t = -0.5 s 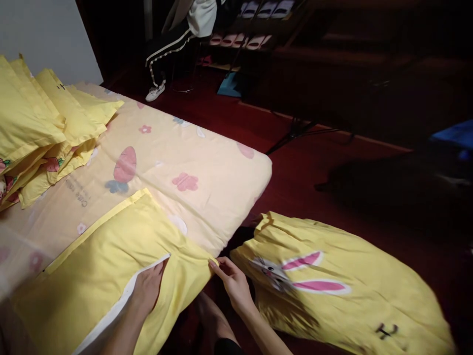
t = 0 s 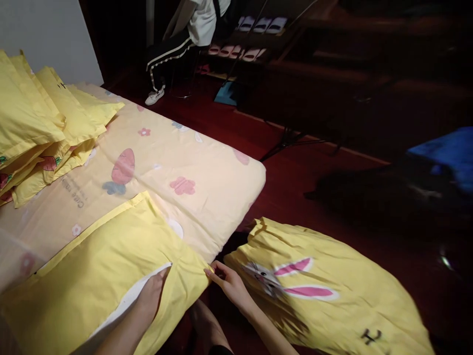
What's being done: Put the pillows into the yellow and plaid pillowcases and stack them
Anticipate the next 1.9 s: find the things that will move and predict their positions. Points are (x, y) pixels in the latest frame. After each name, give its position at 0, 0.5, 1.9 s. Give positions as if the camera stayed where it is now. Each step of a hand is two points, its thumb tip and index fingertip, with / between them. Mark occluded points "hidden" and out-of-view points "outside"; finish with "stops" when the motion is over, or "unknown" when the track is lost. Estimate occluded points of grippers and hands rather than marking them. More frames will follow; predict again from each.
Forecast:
left hand: (167, 282)/(175, 264) (159, 283)/(169, 268) (182, 279)/(186, 285)
right hand: (204, 267)/(213, 277) (179, 265)/(186, 280) (188, 279)/(184, 267)

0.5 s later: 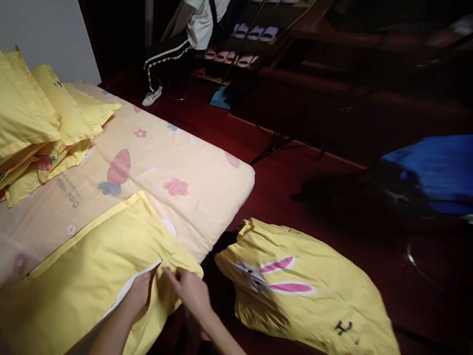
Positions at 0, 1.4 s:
left hand: (152, 282)/(162, 267) (174, 278)/(178, 283)
right hand: (171, 265)/(178, 279) (180, 277)/(176, 266)

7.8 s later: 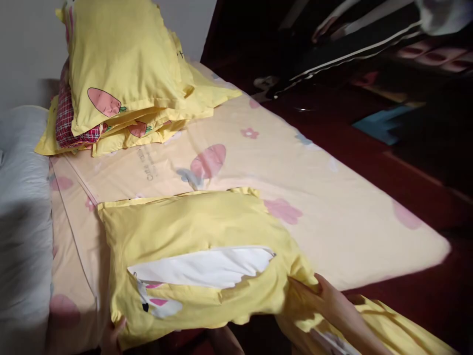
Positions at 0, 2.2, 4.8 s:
pillow in yellow rabbit pillowcase: (200, 261) (196, 266) (167, 256)
left hand: (123, 312)/(123, 308) (109, 230)/(110, 231) (81, 238)/(83, 240)
right hand: (292, 269)/(303, 275) (145, 265)/(139, 245) (214, 200)/(218, 200)

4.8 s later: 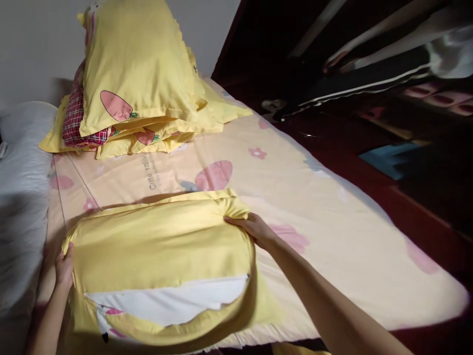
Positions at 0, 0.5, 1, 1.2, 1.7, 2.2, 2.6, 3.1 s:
pillow in yellow rabbit pillowcase: (163, 271) (155, 269) stops
right hand: (217, 217)/(220, 217) (233, 275)/(228, 270) (241, 278)/(241, 282) (235, 289)/(226, 277) (209, 281)/(205, 282) (204, 270)/(199, 271) (187, 249)/(185, 238) (159, 230)/(156, 220)

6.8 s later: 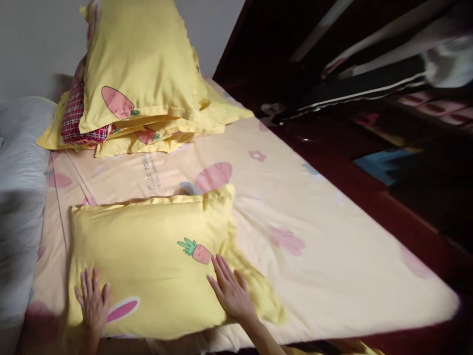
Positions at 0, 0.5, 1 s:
left hand: (105, 283)/(94, 268) (123, 227)/(127, 212) (113, 226)/(104, 216)
right hand: (206, 274)/(207, 253) (141, 228)/(137, 211) (175, 214)/(177, 203)

